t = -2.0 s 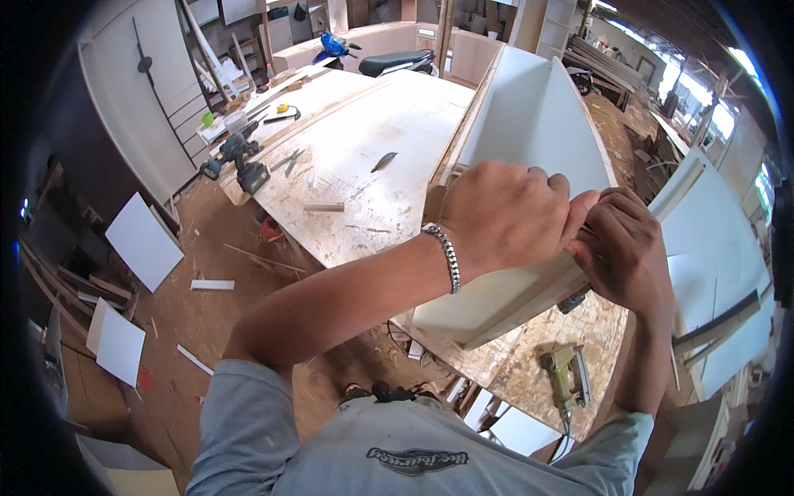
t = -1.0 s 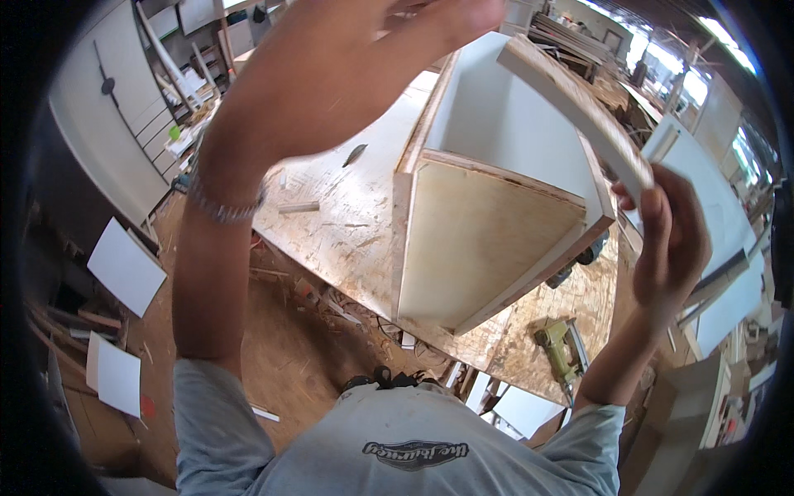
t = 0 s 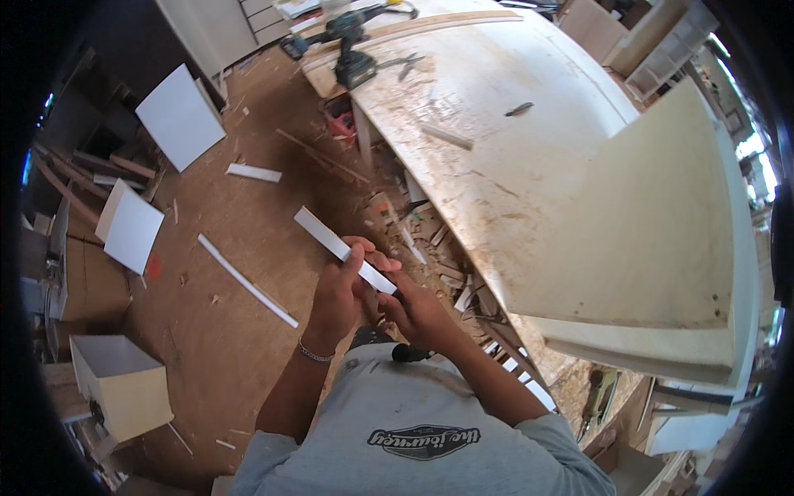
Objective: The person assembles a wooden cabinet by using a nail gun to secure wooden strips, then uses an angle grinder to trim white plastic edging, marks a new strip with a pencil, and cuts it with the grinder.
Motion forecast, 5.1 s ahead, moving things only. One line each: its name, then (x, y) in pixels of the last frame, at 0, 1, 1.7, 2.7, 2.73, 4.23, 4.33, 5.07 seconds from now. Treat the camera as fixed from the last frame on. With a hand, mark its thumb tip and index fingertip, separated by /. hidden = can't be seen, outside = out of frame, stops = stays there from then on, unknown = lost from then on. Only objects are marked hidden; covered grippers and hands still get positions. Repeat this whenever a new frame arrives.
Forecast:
teal cordless angle grinder: (320, 36) (320, 36) (326, 45) (357, 153) (371, 180) (624, 456) (626, 451) (646, 444)
short wooden strip with white face: (345, 250) (224, 158) hidden hidden hidden hidden hidden hidden
left hand: (355, 243)/(371, 242) (231, 158)/(227, 164) (325, 46)/(321, 48) (309, 161)/(346, 133) (314, 183)/(354, 153) (747, 266)/(739, 250) (740, 269)/(733, 249) (748, 258)/(742, 247)
right hand: (381, 298)/(382, 275) (400, 65)/(422, 64) (376, 124)/(398, 121) (292, 141)/(353, 167) (307, 160)/(366, 197) (630, 445)/(655, 446) (632, 443)/(658, 444) (646, 434)/(672, 433)

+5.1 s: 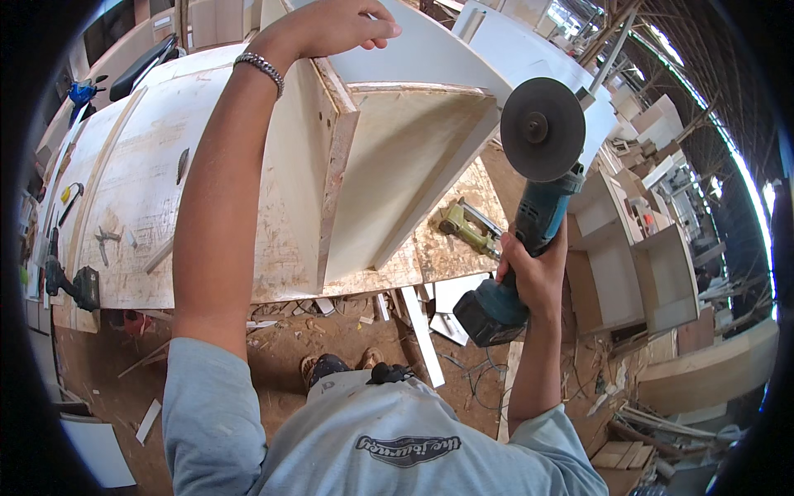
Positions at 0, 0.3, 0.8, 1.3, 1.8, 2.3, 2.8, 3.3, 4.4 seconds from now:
teal cordless angle grinder: (536, 223) (536, 222) (537, 221) (537, 220) (531, 221) (524, 277) (502, 286) (488, 272) (433, 234)
left hand: (387, 25)/(384, 26) (394, 28)/(385, 30) (394, 26)/(386, 31) (393, 29)/(384, 31) (391, 30)/(384, 32) (387, 29)/(383, 27) (489, 97)/(515, 69) outside outside/(345, 30)
right hand: (506, 236)/(535, 198) (507, 234)/(535, 197) (508, 232)/(534, 196) (507, 229)/(532, 196) (501, 231)/(526, 200) (490, 285)/(519, 254) (477, 295)/(492, 276) (460, 286)/(480, 250) (402, 260)/(424, 210)

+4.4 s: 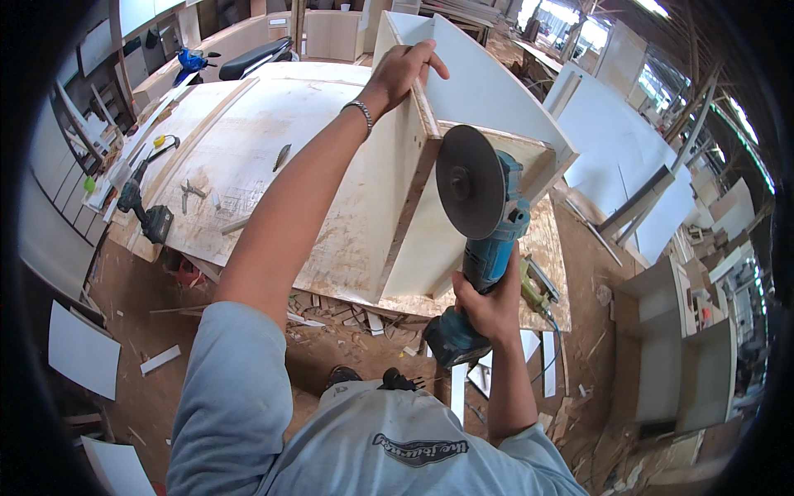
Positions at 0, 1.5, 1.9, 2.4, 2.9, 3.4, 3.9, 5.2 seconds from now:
teal cordless angle grinder: (486, 260) (488, 250) (488, 260) (524, 372) (440, 373) (222, 323) (121, 254) hidden
left hand: (431, 42)/(444, 77) (433, 40)/(445, 76) (435, 38)/(447, 76) (370, 54)/(390, 53) (257, 122)/(254, 70) (103, 369)/(104, 357) (126, 417)/(127, 417) (89, 382)/(91, 383)
right hand: (455, 275)/(484, 240) (452, 267)/(491, 232) (456, 275)/(496, 238) (505, 372)/(530, 363) (430, 391)/(442, 364) (221, 346)/(223, 314) (114, 257)/(121, 252) (107, 307)/(110, 308)

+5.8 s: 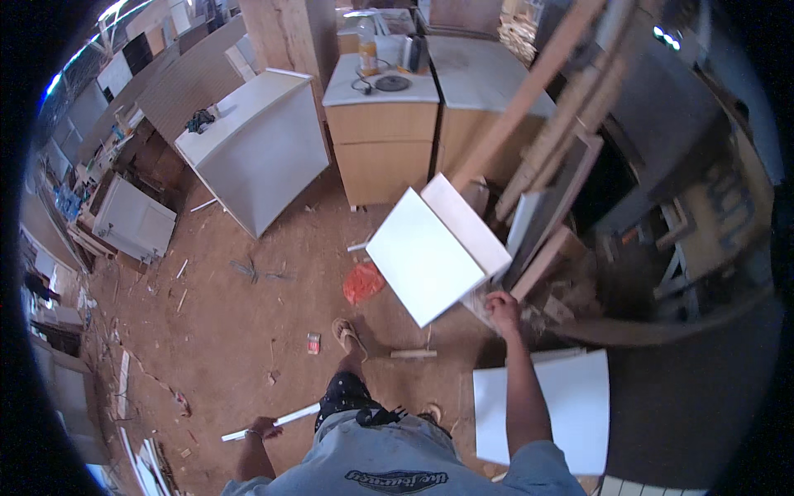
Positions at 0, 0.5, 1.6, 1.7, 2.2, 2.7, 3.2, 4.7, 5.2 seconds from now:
long white edging strip: hidden (338, 10) (377, 24) (361, 19) (278, 12) (111, 97) (95, 289) hidden hidden
left hand: (278, 425)/(282, 425) (241, 255)/(247, 257) (247, 191)/(250, 198) (254, 186)/(257, 194) (250, 100)/(253, 105) (111, 113)/(116, 119) (143, 322)/(149, 325) unknown
right hand: (493, 298)/(487, 298) (310, 211)/(313, 215) (383, 38)/(390, 39) (370, 32)/(372, 38) (280, 66)/(276, 76) (203, 191)/(205, 190) (59, 265)/(54, 272) unknown

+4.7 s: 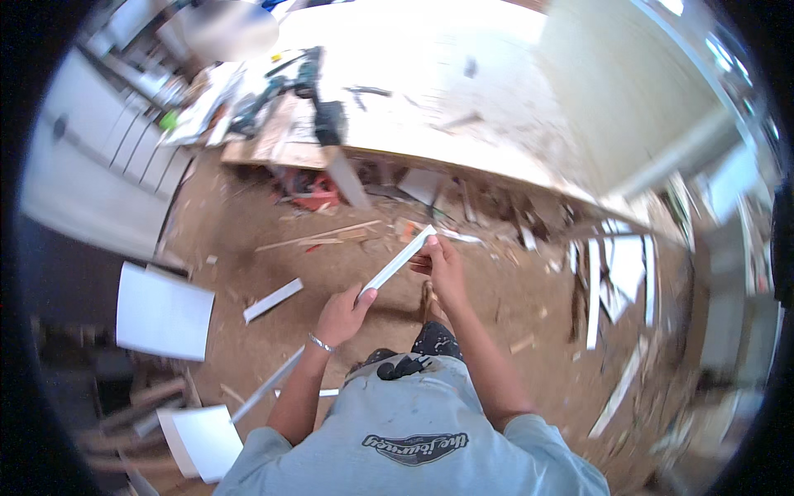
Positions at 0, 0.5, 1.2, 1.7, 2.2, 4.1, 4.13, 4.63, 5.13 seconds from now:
teal cordless angle grinder: (258, 102) (258, 102) (265, 115) (202, 77) (462, 240) (488, 229) (488, 229) (482, 242) (521, 140)
long white edging strip: (329, 325) (238, 254) (173, 201) (119, 87) outside (524, 126) (524, 126) (522, 126) (510, 91)
left hand: (370, 294)/(357, 304) (243, 227)/(242, 242) (192, 191)/(187, 198) (122, 101)/(121, 96) (412, 44)/(424, 28) (543, 173)/(556, 167) (543, 173)/(556, 167) (542, 177)/(553, 169) (481, 125)/(487, 130)
right hand: (424, 240)/(414, 240) (296, 158)/(299, 156) (262, 113)/(266, 117) (203, 98)/(221, 86) (480, 265)/(485, 243) (505, 238)/(485, 233) (505, 238)/(485, 233) (503, 251)/(486, 243) (514, 128)/(530, 137)

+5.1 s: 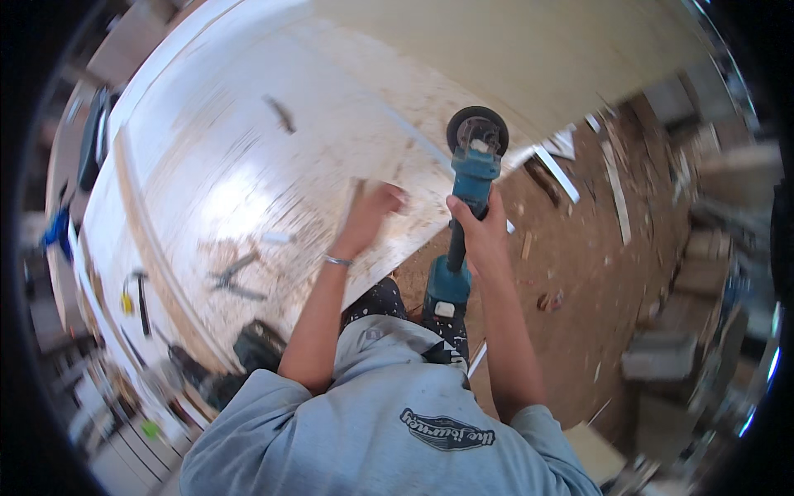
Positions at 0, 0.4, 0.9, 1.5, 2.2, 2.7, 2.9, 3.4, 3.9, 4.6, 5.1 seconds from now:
teal cordless angle grinder: (468, 205) (315, 208) (266, 222) (287, 197) (274, 219) stops
long white edging strip: (403, 124) (403, 124) (403, 124) (403, 124) (399, 125) (354, 48) outside (683, 119) (682, 82) outside outside
left hand: (393, 203)/(401, 197) (349, 222)/(338, 217) (286, 226)/(286, 230) (307, 203)/(293, 211) (229, 207)/(227, 196) (457, 162)/(440, 142) (627, 103)/(610, 87) (700, 158)/(692, 145) (719, 146)/(724, 131) (686, 15)/(670, 12) (677, 4)/(664, 0)
right hand: (451, 199)/(468, 182) (337, 246)/(332, 215) (462, 222)/(460, 218) (461, 256)/(459, 253) (482, 202)/(492, 198) (462, 249)/(467, 242) (508, 236)/(506, 223) (709, 173)/(731, 165) (694, 83)/(698, 70) (660, 5)/outside (660, 6)/outside

